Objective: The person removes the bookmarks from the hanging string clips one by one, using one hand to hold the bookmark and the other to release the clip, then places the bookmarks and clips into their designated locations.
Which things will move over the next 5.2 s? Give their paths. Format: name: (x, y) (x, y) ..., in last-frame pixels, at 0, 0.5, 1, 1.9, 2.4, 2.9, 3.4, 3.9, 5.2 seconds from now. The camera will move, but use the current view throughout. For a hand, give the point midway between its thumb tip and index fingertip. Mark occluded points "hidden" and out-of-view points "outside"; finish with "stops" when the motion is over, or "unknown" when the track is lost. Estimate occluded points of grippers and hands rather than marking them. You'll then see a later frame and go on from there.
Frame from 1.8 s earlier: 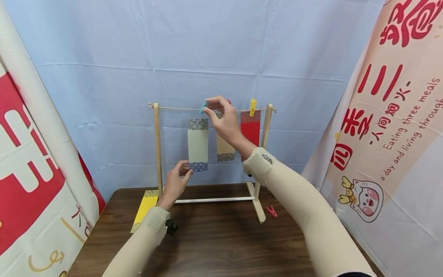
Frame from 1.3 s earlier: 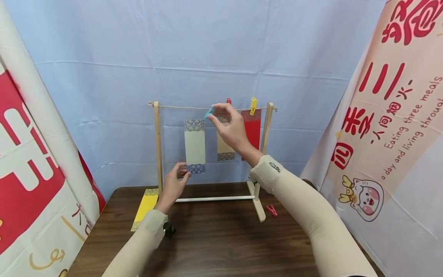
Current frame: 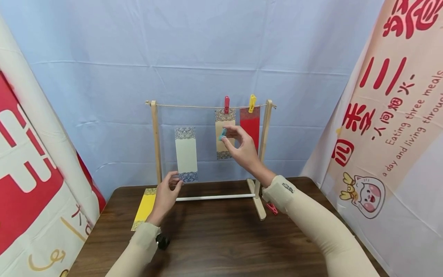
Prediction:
pale green bookmark: (186, 155) (183, 159) (179, 163) (173, 169) (168, 171) (163, 175) (156, 177) (149, 181) (137, 190)
turquoise clothespin: (224, 134) (228, 142) (234, 150) (247, 160) (251, 164) (257, 169) (261, 173) (266, 177) (275, 186)
left hand: (187, 177) (183, 182) (179, 187) (174, 192) (170, 194) (164, 198) (156, 202) (149, 206) (136, 214)
right hand: (228, 134) (234, 141) (238, 149) (251, 161) (255, 164) (260, 169) (266, 173) (271, 176) (280, 186)

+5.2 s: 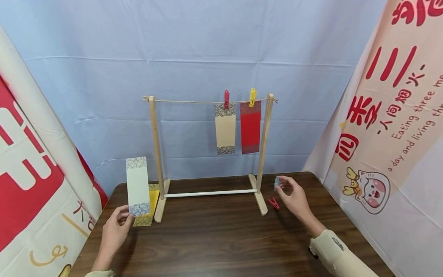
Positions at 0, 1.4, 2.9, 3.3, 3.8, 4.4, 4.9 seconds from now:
pale green bookmark: (138, 186) (143, 199) (148, 204) stops
turquoise clothespin: (277, 182) (280, 190) (281, 193) (282, 193) (283, 195) stops
left hand: (137, 211) (136, 218) (139, 222) stops
right hand: (281, 182) (285, 190) (287, 193) (287, 193) (287, 195) stops

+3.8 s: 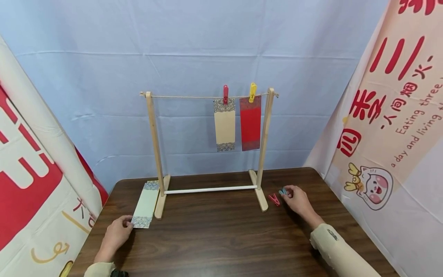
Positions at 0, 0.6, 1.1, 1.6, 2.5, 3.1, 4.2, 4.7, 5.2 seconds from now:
left hand: (137, 220) (137, 221) (138, 222) (138, 222) (140, 218) (150, 211) (166, 193) (177, 184) (187, 179)
right hand: (288, 191) (288, 192) (287, 193) (287, 194) (288, 189) (283, 183) (272, 174) (266, 168) (261, 163)

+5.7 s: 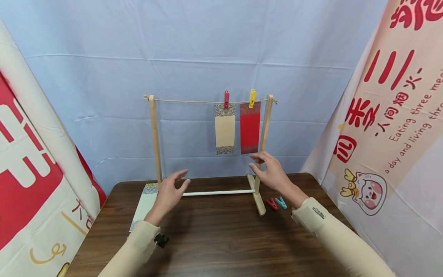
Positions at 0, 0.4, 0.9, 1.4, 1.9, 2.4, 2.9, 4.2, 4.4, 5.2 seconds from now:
left hand: (195, 176) (200, 172) (203, 165) (207, 160) (212, 157) (216, 153) (220, 152) (225, 153) stops
right hand: (254, 161) (252, 156) (249, 149) (245, 144) (243, 137) (240, 129) (240, 121) (240, 105) (239, 104) (234, 96)

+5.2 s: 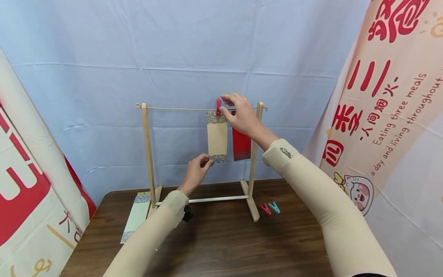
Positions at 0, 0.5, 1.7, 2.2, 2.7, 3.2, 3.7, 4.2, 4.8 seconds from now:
beige bookmark: (217, 137) (217, 137) (216, 137) (215, 138) (214, 140) (210, 143) (209, 144) (204, 146) (201, 148)
red clothespin: (219, 107) (219, 106) (219, 106) (218, 107) (220, 105) (222, 104) (222, 108) (227, 113) (230, 121)
left hand: (219, 161) (218, 161) (217, 161) (216, 162) (214, 164) (211, 166) (209, 167) (205, 169) (202, 172)
right hand: (226, 104) (223, 101) (222, 104) (223, 104) (224, 103) (227, 103) (227, 108) (232, 112) (234, 120)

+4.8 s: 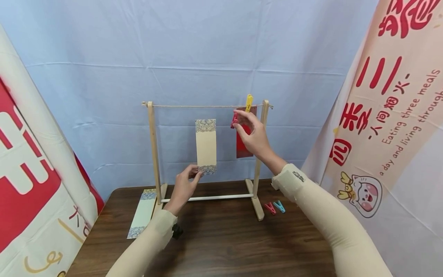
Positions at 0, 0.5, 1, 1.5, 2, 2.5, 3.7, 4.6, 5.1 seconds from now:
beige bookmark: (206, 147) (202, 149) (198, 153) (193, 156) (190, 159) (185, 164) (164, 177) (153, 184) (144, 188)
red clothespin: (235, 120) (234, 128) (235, 138) (236, 147) (239, 152) (243, 158) (253, 176) (262, 186) (266, 193)
left hand: (207, 170) (204, 172) (200, 176) (194, 179) (191, 183) (185, 188) (164, 202) (152, 210) (143, 213)
right hand: (239, 119) (239, 127) (240, 138) (241, 146) (245, 152) (248, 158) (257, 175) (267, 186) (271, 193)

